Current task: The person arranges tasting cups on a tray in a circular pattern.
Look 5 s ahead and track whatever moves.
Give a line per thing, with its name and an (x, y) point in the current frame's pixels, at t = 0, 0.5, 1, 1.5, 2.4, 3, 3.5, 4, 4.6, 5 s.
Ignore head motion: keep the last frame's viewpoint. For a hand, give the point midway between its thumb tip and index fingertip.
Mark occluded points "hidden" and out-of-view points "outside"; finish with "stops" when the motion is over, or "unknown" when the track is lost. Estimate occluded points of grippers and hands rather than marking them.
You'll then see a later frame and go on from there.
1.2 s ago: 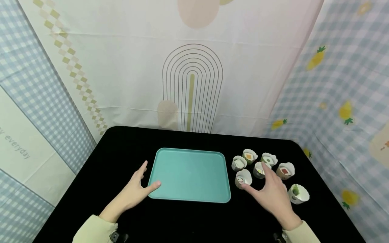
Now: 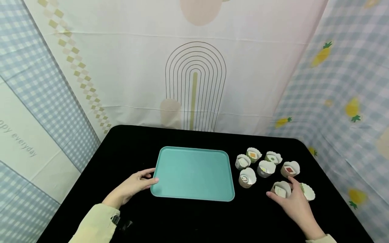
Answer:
beige paper cup with white square sample: (281, 190) (279, 192) (278, 190) (277, 179) (231, 163) (209, 160) (202, 160) (201, 161) (200, 160) (197, 154)
right hand: (280, 183) (279, 188) (276, 188) (272, 176) (227, 162) (206, 160) (202, 160) (200, 161) (202, 160) (201, 154)

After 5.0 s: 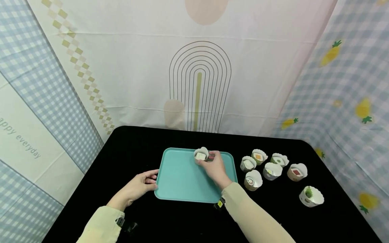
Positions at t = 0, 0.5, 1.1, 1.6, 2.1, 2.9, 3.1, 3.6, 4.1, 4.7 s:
right hand: (205, 156) (205, 154) (206, 154) (206, 154) (207, 154) (247, 163) (256, 167) (256, 177) (251, 181) (251, 183)

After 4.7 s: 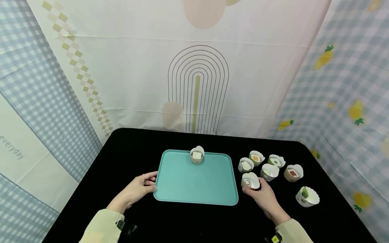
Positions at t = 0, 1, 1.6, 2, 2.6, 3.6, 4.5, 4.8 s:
beige paper cup with ring-marked sample: (250, 182) (226, 168) (218, 167) (217, 168) (213, 164) (210, 160) stops
right hand: (248, 184) (224, 169) (217, 169) (216, 169) (214, 164) (212, 159) (223, 161) (236, 166)

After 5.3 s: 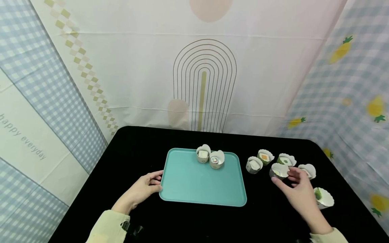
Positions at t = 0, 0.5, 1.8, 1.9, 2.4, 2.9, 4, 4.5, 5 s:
white paper cup with green sample: (323, 198) (323, 198) (311, 188) (307, 186) (278, 175) (247, 176) (225, 172) stops
right hand: (283, 171) (320, 181) (306, 186) (304, 183) (277, 174) (244, 173) (223, 171) stops

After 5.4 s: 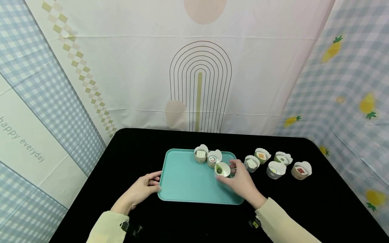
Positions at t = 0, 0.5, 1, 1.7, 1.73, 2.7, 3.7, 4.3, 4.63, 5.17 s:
grey paper cup with yellow sample: (276, 170) (276, 170) (276, 170) (276, 170) (276, 170) (276, 171) (276, 171) (256, 172) (244, 179) (235, 185)
right hand: (224, 168) (243, 165) (273, 169) (282, 170) (282, 170) (274, 170) (274, 171) (254, 172) (242, 179) (233, 184)

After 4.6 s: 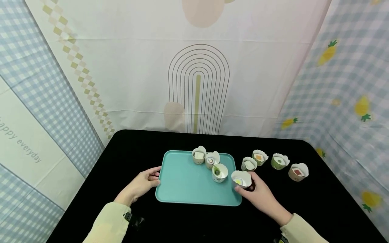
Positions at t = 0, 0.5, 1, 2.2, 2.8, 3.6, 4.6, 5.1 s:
grey paper cup with yellow sample: (241, 180) (232, 186) (227, 188) (218, 187) stops
right hand: (239, 181) (230, 185) (226, 188) (221, 188) (224, 186) (248, 169) (252, 165) (250, 166)

